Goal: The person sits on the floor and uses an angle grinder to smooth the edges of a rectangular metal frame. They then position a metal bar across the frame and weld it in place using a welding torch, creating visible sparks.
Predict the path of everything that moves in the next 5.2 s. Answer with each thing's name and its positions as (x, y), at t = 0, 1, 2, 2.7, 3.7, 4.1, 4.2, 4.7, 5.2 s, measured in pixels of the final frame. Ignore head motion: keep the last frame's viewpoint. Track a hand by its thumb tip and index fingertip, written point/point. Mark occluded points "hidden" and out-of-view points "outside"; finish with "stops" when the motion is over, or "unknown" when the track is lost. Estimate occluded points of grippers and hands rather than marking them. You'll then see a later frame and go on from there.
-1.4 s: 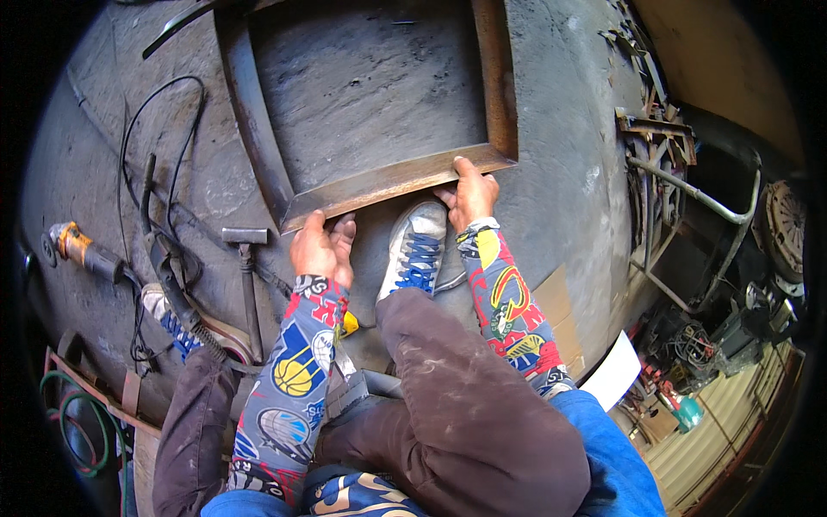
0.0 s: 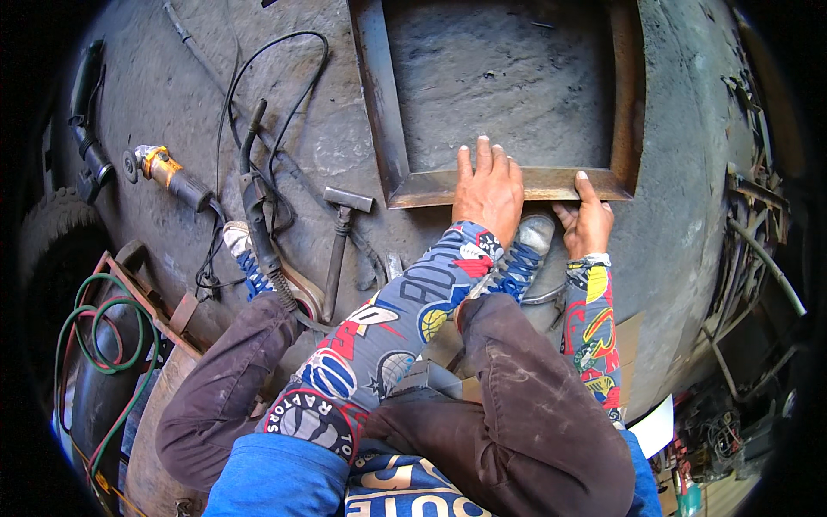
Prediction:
rectangular rusty metal frame: (501, 84) (503, 79) (503, 76) (503, 88) (518, 82) (509, 93) (511, 95) (514, 98) (499, 95)
left hand: (510, 185)/(507, 157) (482, 196)/(500, 165) (482, 200)/(500, 167) (423, 298)/(423, 289) (441, 231)/(437, 203) (453, 186)/(470, 193) (460, 176)/(473, 186) (455, 179)/(470, 187) (474, 212)/(479, 214)
right hand: (580, 174)/(581, 178) (562, 178)/(564, 186) (534, 185)/(548, 189) (553, 173)/(551, 172) (566, 166)/(568, 166) (564, 167)/(567, 167) (563, 168)/(566, 168) (560, 169)/(562, 170) (548, 170)/(546, 177)

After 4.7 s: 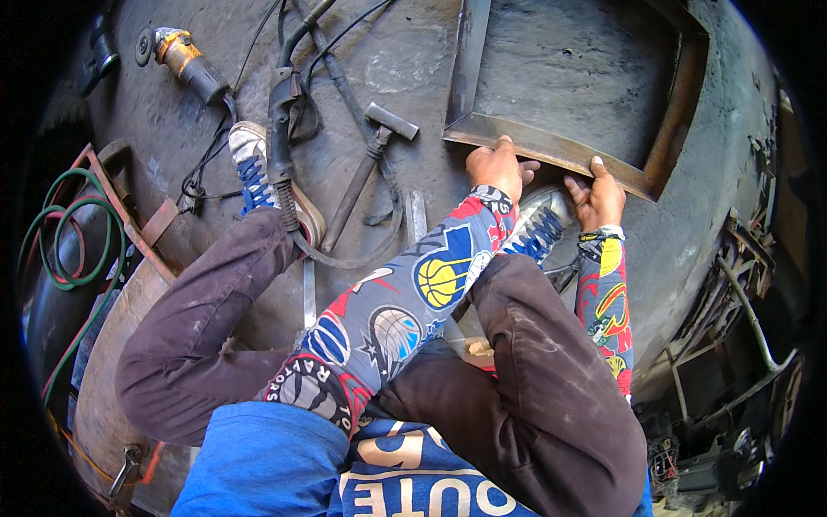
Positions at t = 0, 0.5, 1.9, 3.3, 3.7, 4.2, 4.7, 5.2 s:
rectangular rusty metal frame: (578, 80) (565, 72) (576, 59) (574, 79) (571, 73) (588, 56) stops
left hand: (501, 134)/(509, 147) (518, 169)/(515, 174) (419, 252)/(421, 235) (218, 92)/(200, 110) (230, 60)/(203, 71) unknown
right hand: (595, 157)/(593, 159) (588, 154)/(580, 160) (570, 160)/(554, 184) (585, 178)/(573, 188) (576, 162)/(569, 171) (649, 203)/(627, 195) unknown

